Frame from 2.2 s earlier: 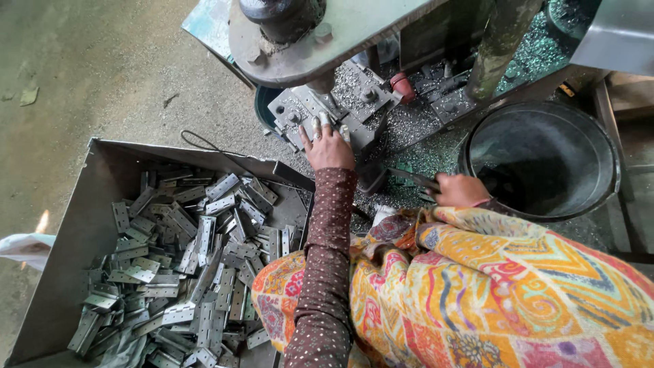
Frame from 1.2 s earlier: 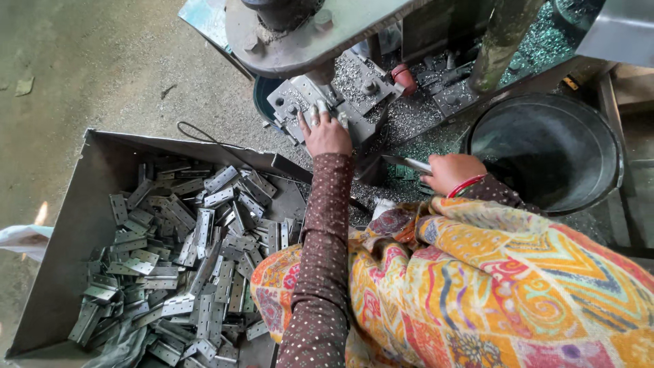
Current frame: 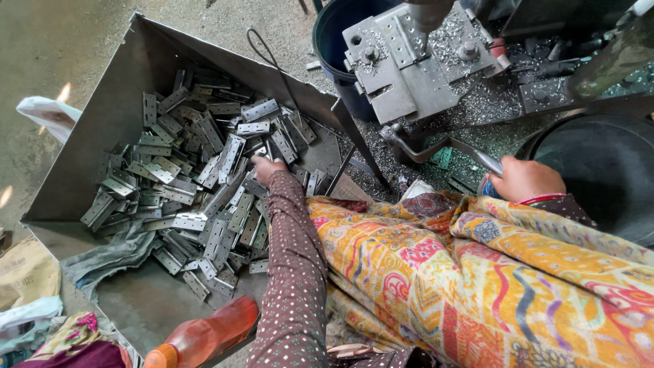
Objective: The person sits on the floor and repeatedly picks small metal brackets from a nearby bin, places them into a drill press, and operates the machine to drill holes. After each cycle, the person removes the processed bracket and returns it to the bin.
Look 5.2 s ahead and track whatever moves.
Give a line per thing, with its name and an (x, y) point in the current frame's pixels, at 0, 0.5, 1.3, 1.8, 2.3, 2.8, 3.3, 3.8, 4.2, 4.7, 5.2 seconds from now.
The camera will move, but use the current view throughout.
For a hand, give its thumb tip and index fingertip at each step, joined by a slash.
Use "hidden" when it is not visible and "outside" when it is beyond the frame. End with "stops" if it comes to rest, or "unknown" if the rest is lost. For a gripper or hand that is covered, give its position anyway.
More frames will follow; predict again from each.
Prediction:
metal drill press lever: (458, 144) (462, 150) (466, 151) (463, 158) (465, 158) (466, 164) (469, 162) (469, 156) (469, 156) (468, 153) (468, 150)
steel hinge bracket: (265, 152) (333, 83) (421, 80) (424, 73) (420, 68) (420, 68) (406, 53) stops
left hand: (275, 163)/(262, 161) (336, 120)/(313, 109) (426, 110)/(420, 113) (429, 108)/(420, 107) (427, 111)/(419, 110) (424, 104)/(416, 99) (420, 88)/(411, 92) (419, 93)/(411, 103) (415, 92)/(410, 100) (417, 83)/(408, 93) (417, 88)/(409, 97)
right hand: (489, 176)/(506, 172) (489, 180)/(503, 177) (483, 179)/(502, 175) (485, 187)/(496, 184) (484, 191)/(493, 188) (489, 193)/(497, 189) (490, 186)/(503, 184) (483, 183)/(499, 183) (484, 184)/(497, 182) (486, 179)/(502, 176) (486, 178)/(501, 176)

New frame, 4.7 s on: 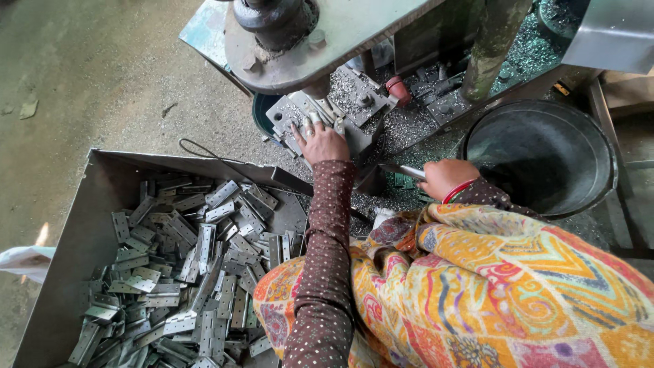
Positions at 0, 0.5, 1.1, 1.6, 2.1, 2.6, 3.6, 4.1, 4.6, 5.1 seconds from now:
metal drill press lever: (399, 169) (399, 166) (403, 170) (405, 174) (408, 181) (400, 164) stops
steel hinge bracket: (316, 108) (318, 105) (319, 104) (323, 109) (319, 107) (362, 139) (326, 133) (341, 125) (341, 123) (334, 116)
left hand: (335, 127)/(332, 136) (337, 131)/(335, 139) (340, 132)/(338, 139) (337, 136)/(337, 141) (335, 130)/(334, 132) (368, 163)/(355, 150) (329, 150)/(314, 135) (352, 151)/(343, 143) (353, 146)/(342, 141) (347, 140)/(341, 142)
right hand: (421, 186)/(433, 179) (421, 185)/(434, 179) (425, 189)/(437, 184) (428, 191)/(437, 186) (433, 200)/(439, 197) (421, 183)/(435, 175) (421, 181)/(434, 174) (421, 186)/(435, 178) stops

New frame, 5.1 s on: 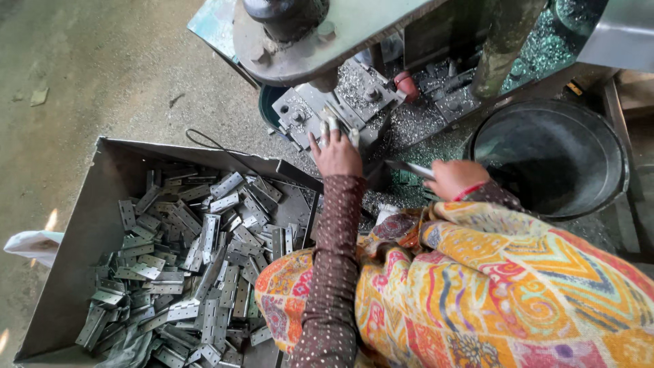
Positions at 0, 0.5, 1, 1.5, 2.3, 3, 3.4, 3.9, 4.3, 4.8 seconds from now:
steel hinge bracket: (340, 116) (337, 111) (323, 102) (309, 101) stops
steel hinge bracket: hidden hidden hidden hidden (222, 228) (319, 151) (345, 129) (340, 122) (341, 124) (332, 113)
left hand: (353, 140)/(347, 141) (348, 136)/(343, 136) (345, 133)/(342, 136) (339, 137)/(332, 132) (245, 243)/(226, 226) (321, 160)/(322, 146) (349, 153)/(347, 140) (350, 145)/(344, 137) (350, 146)/(345, 139) (347, 140)/(342, 140)
right hand: (431, 188)/(441, 180) (434, 191)/(441, 185) (434, 193)/(442, 187) (432, 194)/(446, 191) (428, 178)/(444, 171) (427, 188)/(440, 179) (422, 191)/(437, 181) (437, 197)/(448, 193) (430, 195)/(441, 190) (430, 186)/(442, 178)

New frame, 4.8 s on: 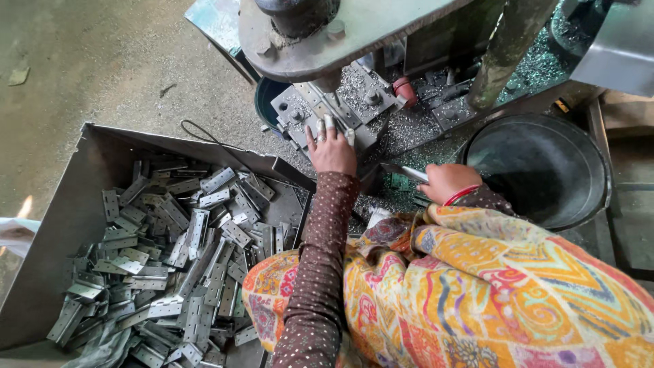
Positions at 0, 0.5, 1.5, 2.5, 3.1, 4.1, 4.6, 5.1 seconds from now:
metal drill press lever: (400, 170) (402, 174) (407, 176) (404, 168) (402, 168) (405, 179) stops
steel hinge bracket: (335, 112) (330, 108) (320, 95) (337, 135) (329, 137) (345, 118) (338, 112) (325, 107)
left hand: (348, 141)/(343, 141) (345, 137)/(340, 135) (340, 125)/(335, 125) (326, 132)/(314, 132) (329, 153)/(303, 139) (351, 139)/(345, 139) (354, 135)/(343, 136) (344, 133)/(337, 136)
right hand: (426, 191)/(438, 184) (426, 196)/(439, 190) (429, 199)/(437, 195) (425, 189)/(437, 181) (425, 188)/(437, 182) (429, 198)/(438, 194) stops

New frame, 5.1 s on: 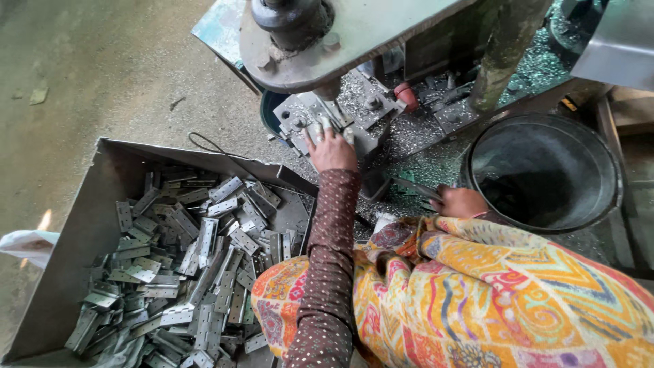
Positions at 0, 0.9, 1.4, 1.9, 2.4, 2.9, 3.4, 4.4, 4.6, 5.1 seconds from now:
metal drill press lever: (409, 184) (398, 162) (397, 160) (400, 168) (408, 173) (408, 175) (408, 171) (409, 179) (406, 173) (407, 173)
steel hinge bracket: (327, 110) (315, 100) stops
steel hinge bracket: hidden hidden (251, 245) (265, 197) (357, 138) (346, 124) (351, 125) (340, 119) stops
left hand: (346, 136)/(340, 139) (280, 193)/(264, 190) (255, 254)/(240, 243) (264, 194)/(237, 174) (376, 167)/(352, 147) (354, 143)/(346, 135) (360, 149)/(352, 144) (355, 140)/(348, 140) stops
right hand: (431, 201)/(441, 197) (432, 184)/(449, 178) (430, 182)/(449, 175) (430, 188)/(445, 181) (428, 193)/(441, 184) (434, 194)/(446, 189) (435, 193)/(446, 185) (436, 200)/(445, 194) (434, 195)/(446, 189) (434, 194)/(444, 189)

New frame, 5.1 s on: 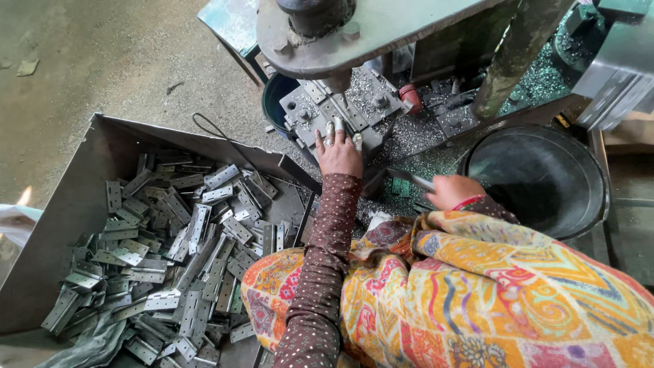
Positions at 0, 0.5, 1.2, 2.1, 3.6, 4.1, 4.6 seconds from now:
steel hinge bracket: (343, 114) (343, 117) (334, 110) (364, 135) (353, 128) (348, 125) (350, 120)
left hand: (354, 138)/(347, 137) (354, 142)/(349, 141) (348, 137)/(344, 138) (371, 162)/(360, 145) (361, 150)/(351, 136) (358, 142)/(348, 138) (357, 137)/(346, 130)

